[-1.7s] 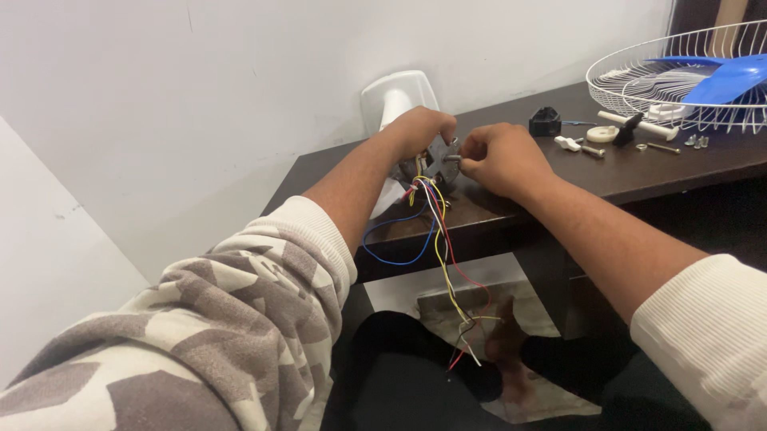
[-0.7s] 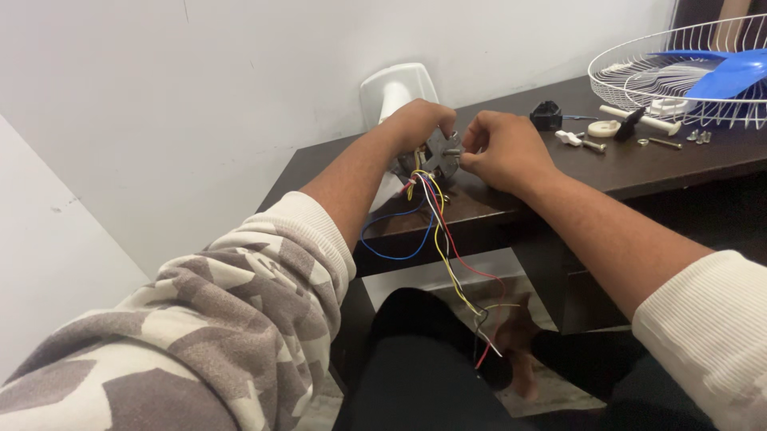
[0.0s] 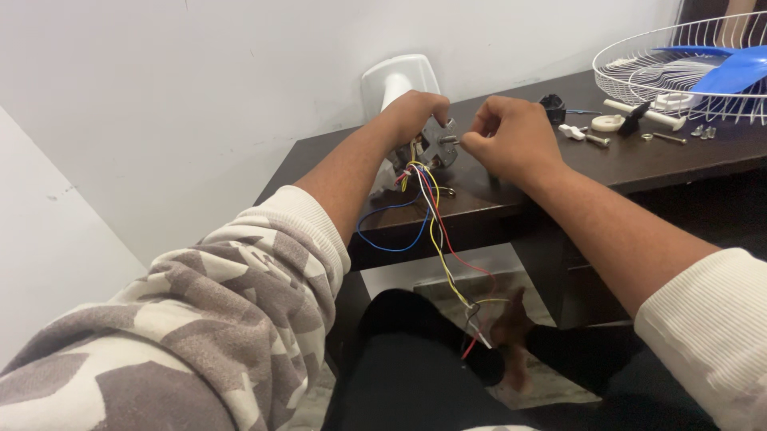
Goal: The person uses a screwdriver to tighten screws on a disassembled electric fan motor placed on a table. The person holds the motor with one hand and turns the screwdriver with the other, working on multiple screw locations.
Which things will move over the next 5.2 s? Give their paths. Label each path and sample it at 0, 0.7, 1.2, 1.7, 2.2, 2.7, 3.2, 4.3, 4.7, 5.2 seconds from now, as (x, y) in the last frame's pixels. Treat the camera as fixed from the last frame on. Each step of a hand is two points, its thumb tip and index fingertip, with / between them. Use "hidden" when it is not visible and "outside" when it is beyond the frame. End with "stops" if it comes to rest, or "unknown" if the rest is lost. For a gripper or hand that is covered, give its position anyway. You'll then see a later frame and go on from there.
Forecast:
grey metal fan motor with coloured wires: (430, 144) (428, 142) (431, 140) (430, 139) (432, 139) (434, 136) (433, 111) (441, 102) (441, 97) (445, 101)
green-handled screwdriver: hidden (490, 161) (490, 161) (490, 161) (490, 161) (515, 101) (508, 108) (523, 101) (494, 80) (485, 97)
long metal screw: hidden (652, 102) (677, 136) (671, 114) stops
left hand: (431, 122)/(441, 124) (427, 119)/(438, 119) (425, 117)/(439, 118) (421, 115)/(438, 117) (423, 116)/(437, 117) (437, 112)/(449, 112) (427, 61)/(419, 50) (444, 112)/(407, 91) (447, 114)/(407, 86) (454, 116)/(412, 90)
right hand: (469, 139)/(480, 135) (645, 107)/(642, 106) (710, 145)/(716, 137) (706, 136)/(707, 130) (515, 133)/(519, 125) (529, 108)/(534, 116) (515, 106)/(518, 96) (514, 95)/(522, 79) (496, 69)/(496, 82) (488, 79)/(486, 105)

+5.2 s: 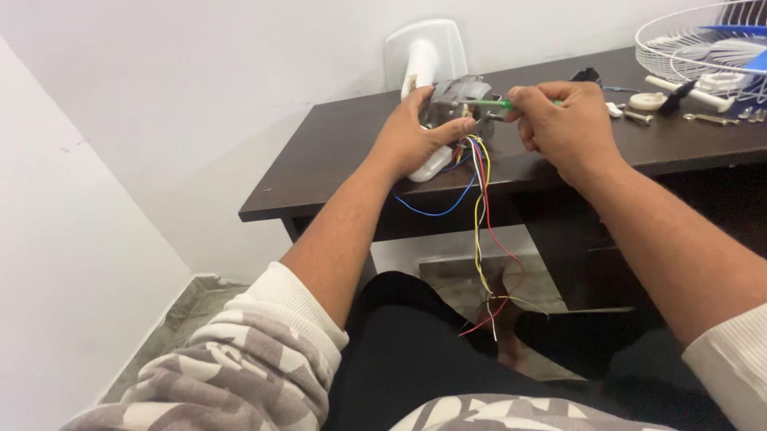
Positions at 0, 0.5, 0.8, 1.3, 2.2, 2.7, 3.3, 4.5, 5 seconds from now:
grey metal fan motor with coloured wires: (461, 107) (458, 106) (457, 112) (454, 114) (458, 114) (458, 104) (457, 113) (455, 125) (452, 126)
green-handled screwdriver: (506, 104) (503, 106) (500, 114) (499, 117) (502, 117) (503, 108) (493, 114) (489, 108) (502, 138)
left hand: (472, 127)/(425, 89) (472, 126)/(432, 104) (469, 129)/(441, 115) (469, 128)/(419, 97) (470, 130)/(424, 100) (467, 129)/(420, 84) (469, 137)/(430, 94) (467, 145)/(430, 105) (461, 148)/(436, 105)
right hand: (513, 91)/(508, 119) (517, 96)/(513, 124) (515, 101)/(513, 130) (513, 106)/(509, 133) (509, 105)/(510, 134) (514, 95)/(508, 124) (503, 110)/(504, 119) (501, 123)/(503, 112) (497, 149)/(495, 128)

